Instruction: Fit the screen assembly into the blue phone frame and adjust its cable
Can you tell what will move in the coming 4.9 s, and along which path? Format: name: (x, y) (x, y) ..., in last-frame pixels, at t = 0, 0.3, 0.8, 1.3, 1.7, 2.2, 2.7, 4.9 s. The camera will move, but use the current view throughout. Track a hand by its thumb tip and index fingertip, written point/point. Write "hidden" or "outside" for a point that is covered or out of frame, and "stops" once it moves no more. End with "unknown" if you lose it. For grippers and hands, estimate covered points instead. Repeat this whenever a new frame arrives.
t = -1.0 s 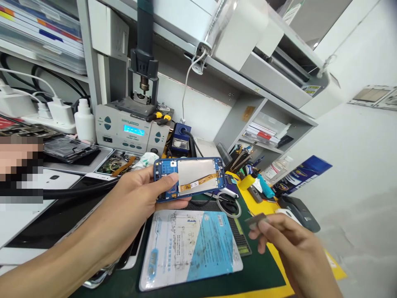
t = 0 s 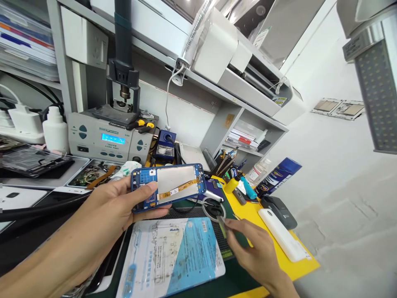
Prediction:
blue phone frame with screen and orange flex cable: (168, 185) (168, 185) (168, 186) (168, 186) (169, 185) (168, 186) (169, 188) (177, 192)
small gray metal pry card: (222, 226) (220, 226) (216, 228) (218, 227) (225, 219) (220, 182) (215, 184) hidden
left hand: (165, 180)/(164, 175) (165, 180)/(163, 177) (166, 181)/(163, 178) (167, 179)/(162, 176) (162, 180)/(161, 178) (163, 180)/(163, 177) (165, 181)/(161, 179) (170, 180)/(174, 183)
right hand: (228, 230)/(223, 228) (226, 236)/(217, 230) (217, 222)/(219, 239) (213, 218)/(217, 232) (222, 208)/(228, 221) (214, 188)/(215, 185) (247, 224)/(251, 224) unknown

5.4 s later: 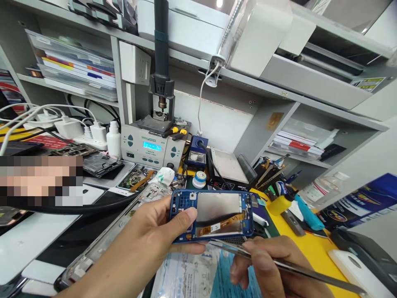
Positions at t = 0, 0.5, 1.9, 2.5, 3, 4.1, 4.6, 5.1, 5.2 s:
blue phone frame with screen and orange flex cable: (211, 215) (209, 211) (200, 202) (196, 195) (198, 197) hidden hidden (210, 207) (209, 208)
long metal tweezers: hidden (302, 247) (273, 227) (233, 223) (230, 231) hidden hidden hidden hidden
left hand: (202, 200)/(207, 201) (201, 199)/(204, 199) (196, 193)/(198, 191) (190, 191)/(192, 187) (191, 192)/(195, 187) unknown

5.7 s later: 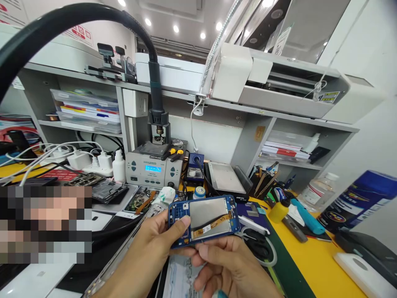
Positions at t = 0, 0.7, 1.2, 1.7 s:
blue phone frame with screen and orange flex cable: (203, 219) (194, 207) (195, 208) (200, 214)
left hand: (195, 209)/(200, 212) (185, 202)/(190, 200) (185, 201)/(193, 200) (192, 207)/(194, 223)
right hand: (197, 245)/(192, 263) (202, 256)/(195, 267) (201, 241)/(198, 240) (199, 237)/(197, 246)

